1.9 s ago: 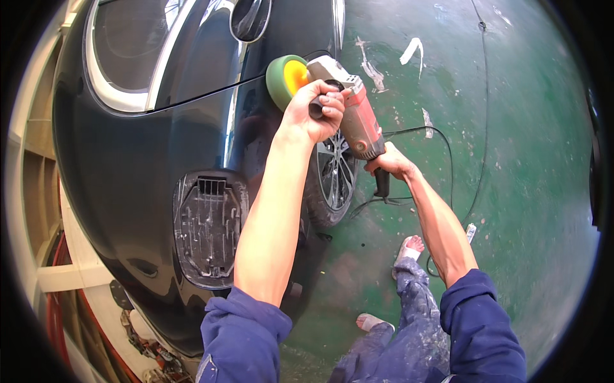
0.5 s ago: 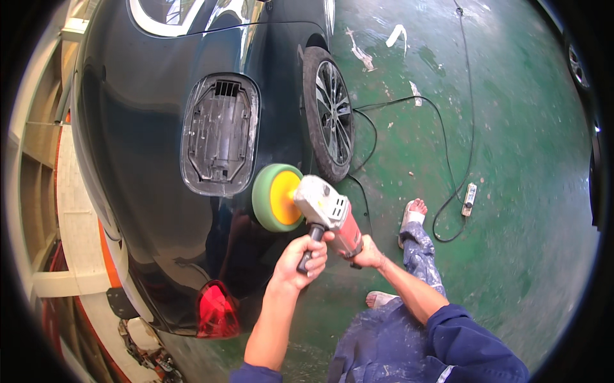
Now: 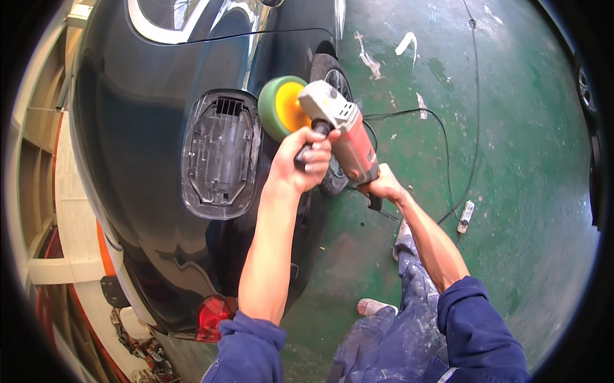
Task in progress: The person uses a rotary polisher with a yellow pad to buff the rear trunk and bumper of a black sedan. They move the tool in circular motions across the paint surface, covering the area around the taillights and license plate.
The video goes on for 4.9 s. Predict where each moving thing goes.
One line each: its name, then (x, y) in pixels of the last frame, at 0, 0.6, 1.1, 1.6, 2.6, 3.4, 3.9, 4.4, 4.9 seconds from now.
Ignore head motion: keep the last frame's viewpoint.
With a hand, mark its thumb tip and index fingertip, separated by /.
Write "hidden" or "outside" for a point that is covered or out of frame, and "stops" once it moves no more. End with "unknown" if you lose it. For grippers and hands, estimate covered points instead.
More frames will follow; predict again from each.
rotary polisher with green and yellow pad: (333, 124) (321, 202) (317, 98) (327, 203) (306, 234) (267, 306) (273, 238) (250, 318) (250, 215)
left hand: (317, 137)/(336, 135) (320, 243)/(332, 237) (300, 113)/(322, 109) (323, 239)/(337, 234) (294, 285)/(308, 279) (262, 353)/(274, 345) (247, 299)/(263, 294) (241, 358)/(251, 352) (223, 273)/(238, 270)
right hand: (360, 189)/(361, 182) (346, 247)/(349, 237) (360, 160)/(360, 149) (346, 248)/(347, 240) (329, 277)/(331, 267) (327, 312)/(325, 302) (346, 271)/(352, 262) (326, 315)/(322, 304) (333, 246)/(348, 235)

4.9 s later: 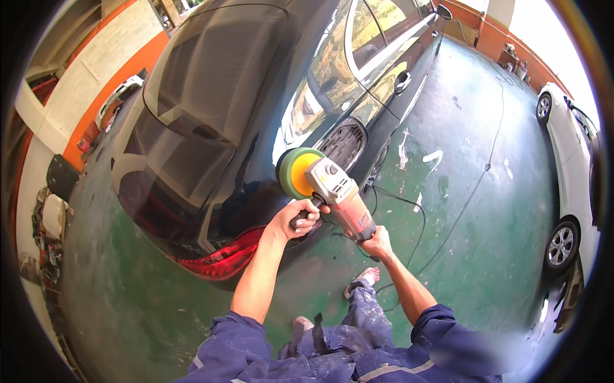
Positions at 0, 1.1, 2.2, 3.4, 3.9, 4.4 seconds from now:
rotary polisher with green and yellow pad: (334, 191) (305, 201) (313, 191) (328, 179) (286, 215) (361, 122)
left hand: (312, 211)/(324, 213) (286, 228)/(299, 228) (302, 218)/(313, 217) (315, 198)/(324, 201) (271, 246)/(284, 245) (350, 126)/(355, 131)
right hand: (355, 238)/(364, 237) (349, 237)/(350, 231) (359, 227)/(357, 219) (352, 228)/(360, 225) (333, 241)/(334, 231) (370, 181)/(373, 179)

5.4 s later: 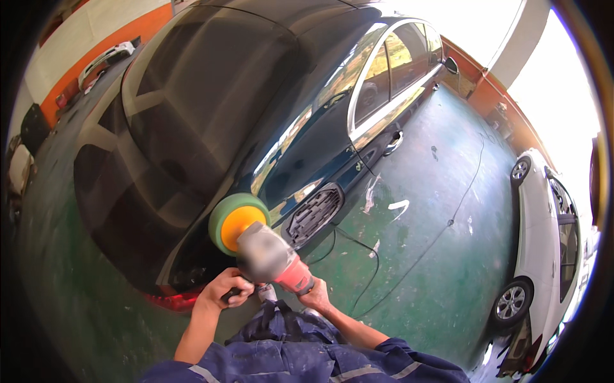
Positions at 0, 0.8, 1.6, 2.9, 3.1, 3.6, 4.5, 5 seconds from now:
rotary polisher with green and yellow pad: (266, 252) (338, 201) (277, 258) (205, 290) (180, 308) (156, 305) (129, 285) (112, 263)
left hand: (245, 288)/(259, 286) (326, 215)/(331, 221) (258, 294)/(268, 293) (196, 314)/(190, 308) (164, 327)/(160, 321) (140, 321)/(138, 315) (110, 292)/(111, 286) (98, 270)/(99, 265)
right hand: (293, 288)/(296, 280) (335, 258)/(338, 254) (303, 295)/(307, 289) (274, 320)/(271, 307) (234, 346)/(235, 336) (200, 352)/(204, 345) (151, 321)/(156, 318) (135, 306)/(139, 301)

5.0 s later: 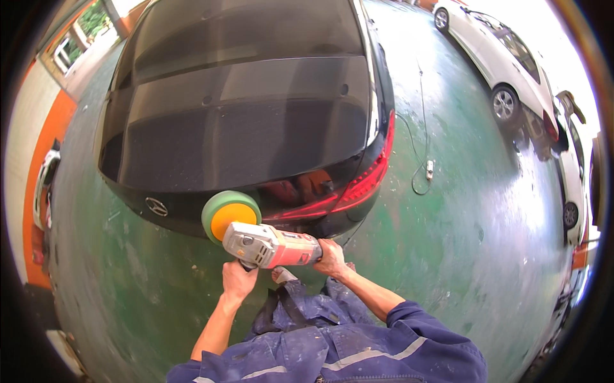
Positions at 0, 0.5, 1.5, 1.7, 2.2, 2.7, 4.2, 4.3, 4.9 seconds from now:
rotary polisher with green and yellow pad: (261, 241) (275, 221) (290, 246) (293, 245) (267, 304) (255, 319) (245, 317) stops
left hand: (256, 264)/(250, 261) (262, 256)/(254, 252) (287, 272)/(280, 274) (293, 270)/(286, 272) (277, 326)/(271, 315) (264, 340)/(260, 334) (250, 338)/(252, 340) stops
right hand: (316, 259)/(317, 247) (323, 265)/(324, 247) (342, 267)/(343, 255) (343, 263)/(339, 246) (327, 299)/(322, 287) (276, 219)/(279, 186) (282, 202)/(274, 213) stops

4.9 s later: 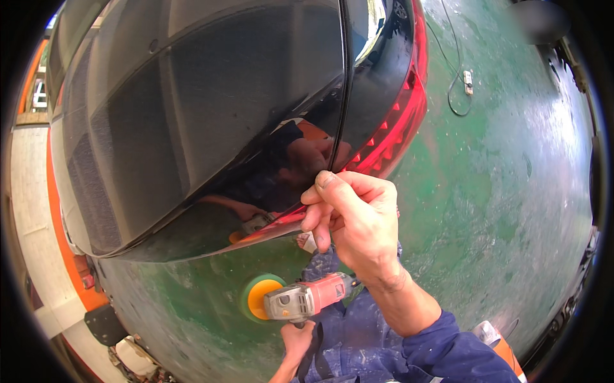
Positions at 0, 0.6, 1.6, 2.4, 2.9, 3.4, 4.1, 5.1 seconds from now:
rotary polisher with green and yellow pad: (297, 298) (297, 298) (300, 297) (303, 297) (305, 306) (318, 271) (323, 289) (512, 233)
black power cord: (440, 48) (440, 48) (440, 48) (440, 48) (440, 48) (440, 48) (440, 48) (507, 102)
left hand: (307, 322)/(309, 325) (307, 323)/(309, 325) (309, 321)/(311, 323) (312, 321)/(311, 323) (317, 336)/(306, 322) (334, 310)/(321, 279) (343, 332)/(341, 333) (508, 279)/(507, 273)
right hand: (321, 172)/(304, 197) (320, 178)/(305, 202) (315, 168)/(299, 196) (297, 146)/(283, 178) (369, 306)/(365, 258) (387, 260)/(400, 242) (400, 266)/(392, 250) (518, 81)/(518, 83)

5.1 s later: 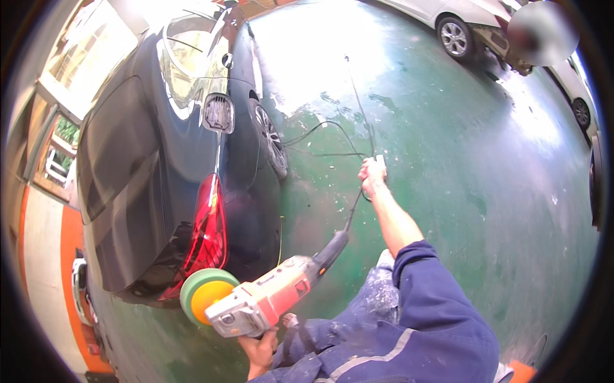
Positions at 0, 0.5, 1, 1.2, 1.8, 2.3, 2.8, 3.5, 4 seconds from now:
rotary polisher with green and yellow pad: (261, 299) (336, 255) (329, 309) (338, 335) outside outside (238, 330) (252, 284) (237, 312)
black power cord: (363, 187) (459, 118) (459, 147) (469, 212) (407, 309) (336, 294) stops
left hand: (274, 330)/(270, 325) (343, 293)/(344, 291) (358, 325)/(358, 331) (364, 345)/(364, 349) outside outside (233, 348)/(232, 344) (240, 309)/(239, 306) (234, 325)/(233, 320)
right hand: (369, 160)/(367, 163) (473, 104)/(475, 106) (496, 147)/(493, 152) (484, 168)/(484, 173) (371, 325)/(375, 313) outside/(295, 382) (269, 341)/(269, 335) (275, 306)/(275, 302) (266, 322)/(266, 315)

